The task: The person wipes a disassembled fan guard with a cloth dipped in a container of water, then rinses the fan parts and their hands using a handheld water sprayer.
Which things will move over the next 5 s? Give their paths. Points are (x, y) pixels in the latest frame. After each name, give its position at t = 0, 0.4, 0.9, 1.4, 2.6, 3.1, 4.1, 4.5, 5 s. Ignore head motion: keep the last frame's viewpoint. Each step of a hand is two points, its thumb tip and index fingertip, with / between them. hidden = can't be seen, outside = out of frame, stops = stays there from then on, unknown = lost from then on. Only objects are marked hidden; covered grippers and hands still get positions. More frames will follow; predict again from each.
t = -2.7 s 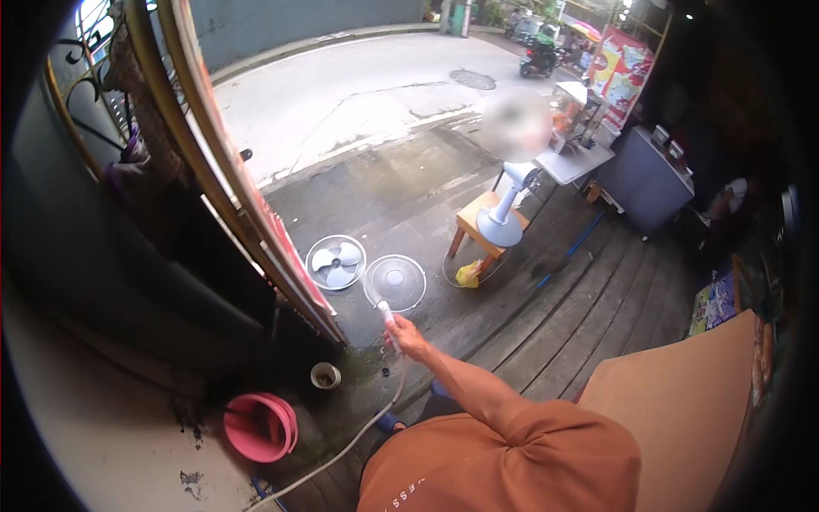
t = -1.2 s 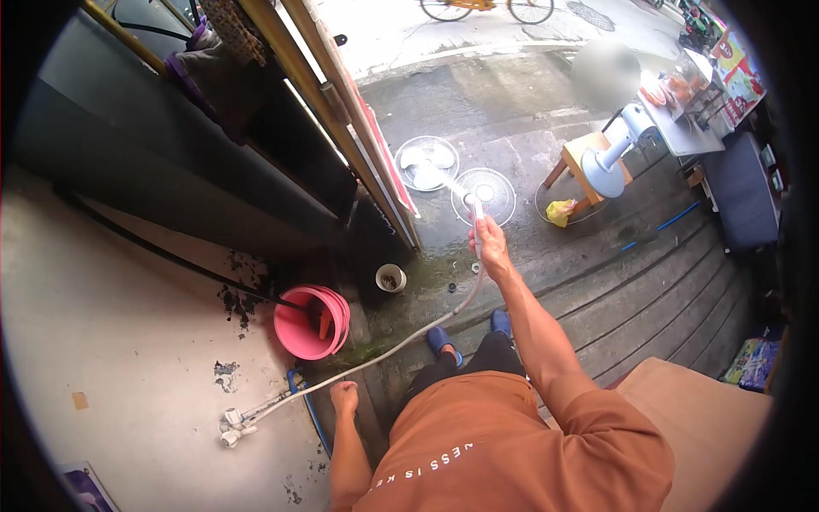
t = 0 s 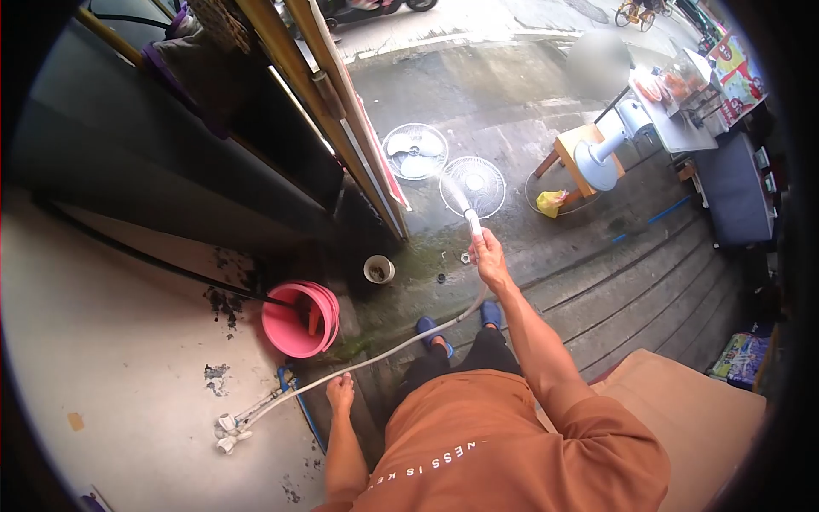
white handheld water sprayer: (475, 227) (476, 229) (494, 233) (489, 231) (505, 231) (513, 225) (488, 195) (499, 181) (494, 189)
left hand: (347, 374)/(350, 383) (354, 374)/(356, 381) (354, 384)/(356, 390) (354, 377)/(355, 383) (354, 382)/(357, 388) (354, 382)/(356, 388) (408, 325)/(411, 332) (445, 306)/(447, 312) (473, 238)/(474, 243)
right hand: (474, 232)/(467, 235) (476, 234)/(471, 238) (490, 236)/(485, 240) (489, 233)/(483, 237) (501, 233)/(496, 238) (510, 229)/(506, 232) (493, 200)/(484, 205) (503, 186)/(494, 191) (498, 193)/(490, 198)

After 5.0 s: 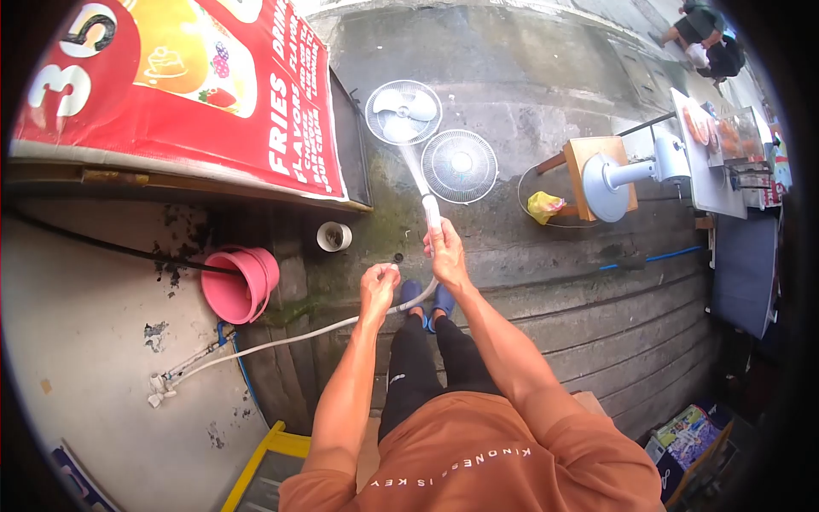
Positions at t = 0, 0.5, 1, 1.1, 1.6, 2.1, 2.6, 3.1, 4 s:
white handheld water sprayer: (433, 215) (418, 220) (429, 202) (430, 199) (424, 199) (429, 206) (432, 204) (413, 195) (421, 215)
left hand: (393, 267)/(396, 270) (396, 179)/(398, 185) (410, 177)/(412, 182) (417, 189)/(422, 196) (421, 199)/(421, 207) (428, 207)/(421, 216) (432, 205)/(423, 214) (413, 199)/(405, 200) (409, 195)/(405, 194)
right hand: (434, 224)/(426, 224) (417, 232)/(416, 226) (427, 210)/(428, 210) (428, 205)/(429, 205) (427, 195)/(423, 201) (421, 170)/(418, 173) (419, 175)/(420, 177) (411, 193)/(407, 195) (418, 215)/(417, 218)

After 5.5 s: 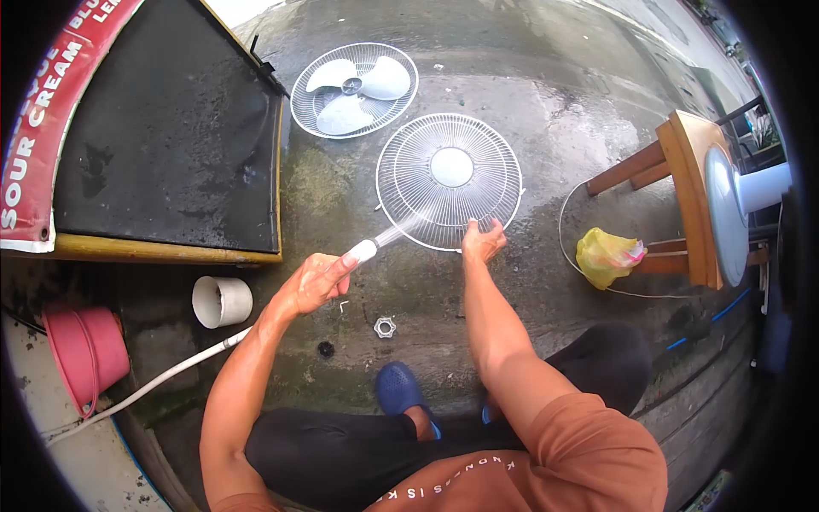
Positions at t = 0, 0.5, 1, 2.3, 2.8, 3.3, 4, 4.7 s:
white handheld water sprayer: (354, 256) (354, 253) (362, 263) (313, 227) (328, 223) (340, 214) (281, 227) (237, 206)
empty white wire fan guard: (449, 180) (449, 180) (440, 177) (467, 122) (441, 193) stops
left hand: (353, 257)/(336, 293) (355, 252)/(340, 287) (369, 263)/(344, 296) (307, 225)/(306, 267) (327, 218)/(323, 260) (318, 200)/(337, 236) (266, 188)/(298, 226) (359, 176)/(369, 188)
right hand: (473, 220)/(499, 225) (463, 217)/(482, 217) (442, 248)/(449, 248) (512, 125)/(522, 120) (394, 242)/(392, 237) (347, 213)/(360, 198) (299, 219)/(298, 200) (270, 190)/(271, 177)

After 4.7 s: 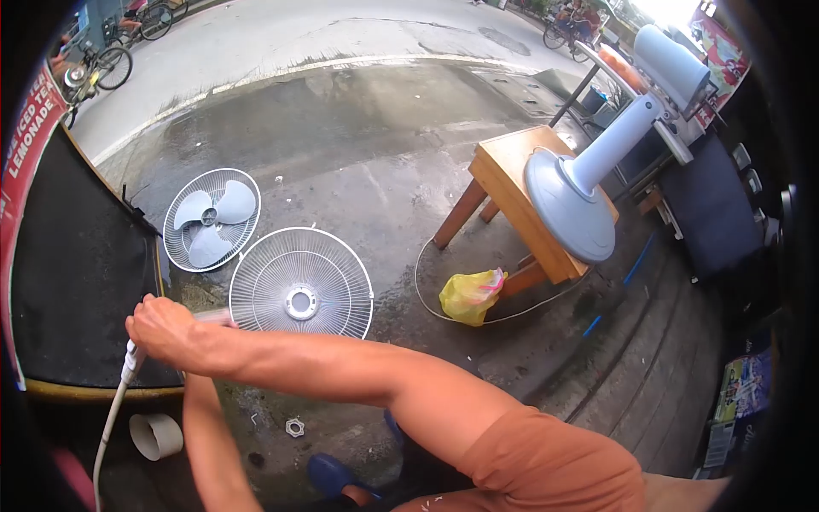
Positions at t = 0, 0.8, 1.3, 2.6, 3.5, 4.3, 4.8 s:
white handheld water sprayer: (134, 355) (165, 417) (162, 410) (167, 397) (166, 420) (168, 388) (165, 332)
left hand: (221, 307)/(231, 316) (259, 320)/(264, 332) (267, 321)/(268, 332) (253, 314)/(251, 330) (263, 323)/(259, 325) (258, 330)/(251, 331) (197, 353)/(191, 339)
right hand: (152, 340)/(150, 329) (177, 403)/(176, 393) (179, 397)/(176, 388) (186, 386)/(178, 376) (189, 409)/(177, 399) (182, 369)/(176, 365) (182, 323)/(170, 316)

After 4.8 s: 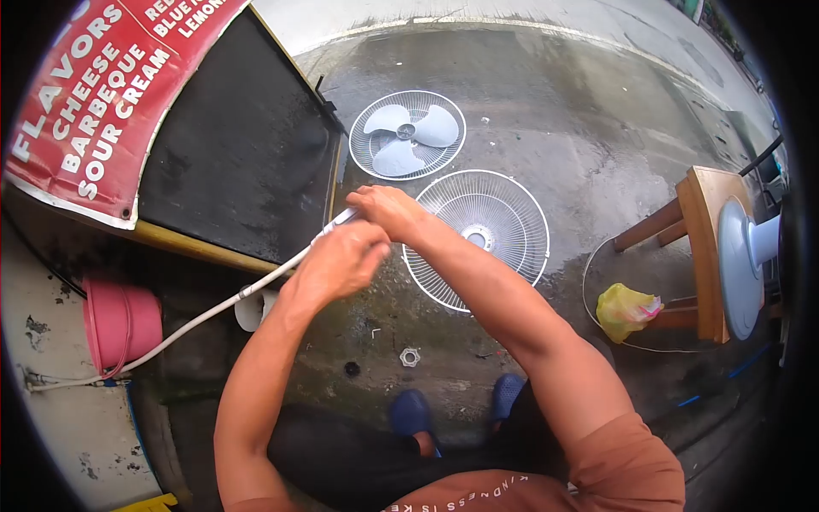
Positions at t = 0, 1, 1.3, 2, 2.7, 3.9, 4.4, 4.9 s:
white handheld water sprayer: (342, 220) (383, 252) (377, 248) (349, 227) (359, 231) (351, 242) (366, 262) (373, 265)
empty white wire fan guard: (477, 238) (477, 238) (477, 238) (477, 238) (477, 238) (423, 279) (406, 285) (406, 285)
left hand: (381, 252)/(379, 237) (385, 266)/(372, 257) (382, 258)/(370, 249) (361, 239)/(347, 237) (368, 240)/(355, 241) (360, 253)/(353, 243) (365, 275)/(362, 266) (370, 280)/(366, 268)
right hand: (366, 218)/(354, 207) (436, 215)/(437, 213) (421, 217)/(420, 220) (471, 184)/(461, 187) (446, 210)/(451, 208) (491, 249)/(495, 238) (389, 259)/(388, 264) (402, 253)/(405, 256)

